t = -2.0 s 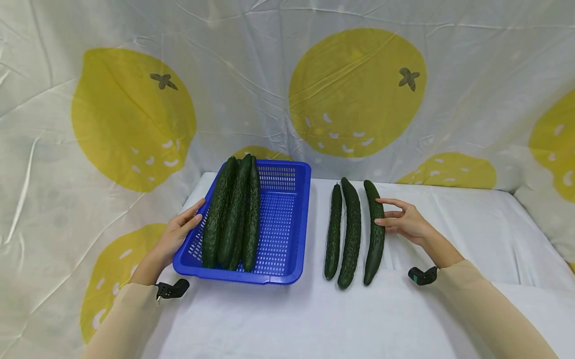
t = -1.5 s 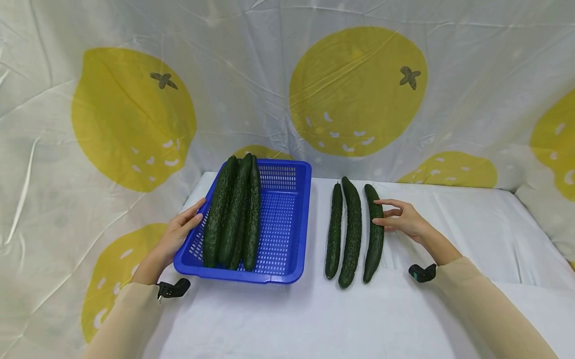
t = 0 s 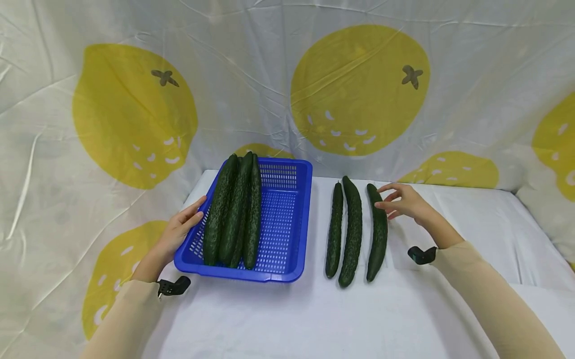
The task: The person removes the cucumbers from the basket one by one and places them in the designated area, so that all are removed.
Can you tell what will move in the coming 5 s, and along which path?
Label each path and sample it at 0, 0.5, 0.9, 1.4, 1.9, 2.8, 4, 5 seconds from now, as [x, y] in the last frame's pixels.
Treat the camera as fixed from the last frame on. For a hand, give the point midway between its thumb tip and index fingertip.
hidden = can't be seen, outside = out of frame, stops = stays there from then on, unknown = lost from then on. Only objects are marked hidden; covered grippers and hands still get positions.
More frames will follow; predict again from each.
long straight green cucumber: [237, 207] [237, 207] [237, 207] [237, 207] [237, 207] [236, 207] [237, 206] [248, 194]
right hand: [372, 198] [345, 172] [317, 162] [278, 162] [247, 173] [226, 190] [227, 191] [242, 174]

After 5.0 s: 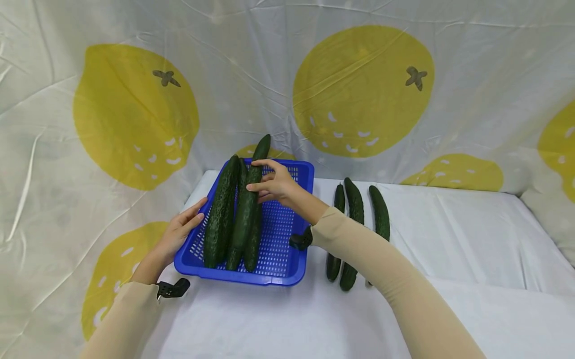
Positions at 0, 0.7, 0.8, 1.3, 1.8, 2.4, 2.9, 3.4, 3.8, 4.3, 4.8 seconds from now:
long straight green cucumber: [249, 195] [263, 194] [267, 194] [285, 196] [299, 200] [321, 203] [339, 209] [364, 212] [384, 217] [401, 228] [405, 235]
right hand: [243, 175] [258, 173] [261, 173] [277, 176] [292, 178] [314, 181] [332, 188] [357, 190] [377, 196] [394, 208] [396, 217]

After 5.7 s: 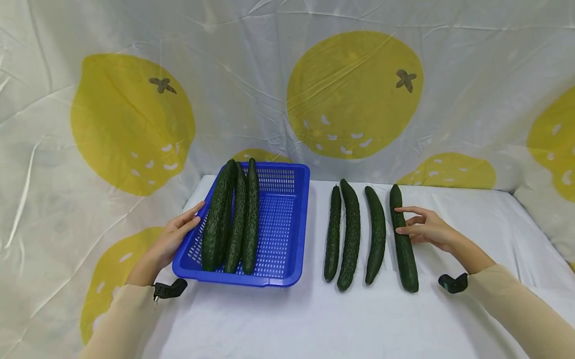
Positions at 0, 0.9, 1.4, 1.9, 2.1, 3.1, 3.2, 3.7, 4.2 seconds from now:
right hand: [392, 221] [389, 221] [397, 217] [389, 203] [379, 197] [317, 174] [311, 172] [277, 171] [247, 176]

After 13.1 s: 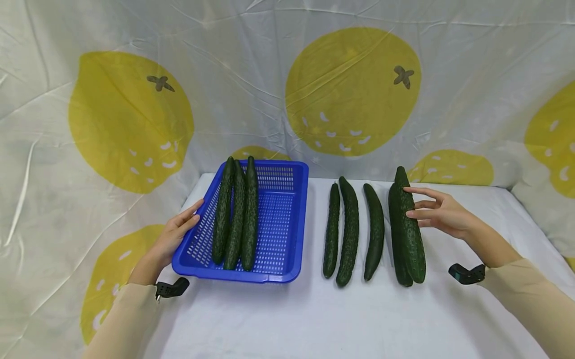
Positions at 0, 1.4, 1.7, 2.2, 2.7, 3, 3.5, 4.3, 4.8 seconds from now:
thick tapered green cucumber: [409, 224] [425, 236] [426, 237] [423, 237] [420, 237] stops
right hand: [402, 201] [415, 212] [414, 213] [410, 216] [410, 216] [410, 216] [410, 216] [407, 192] [379, 182]

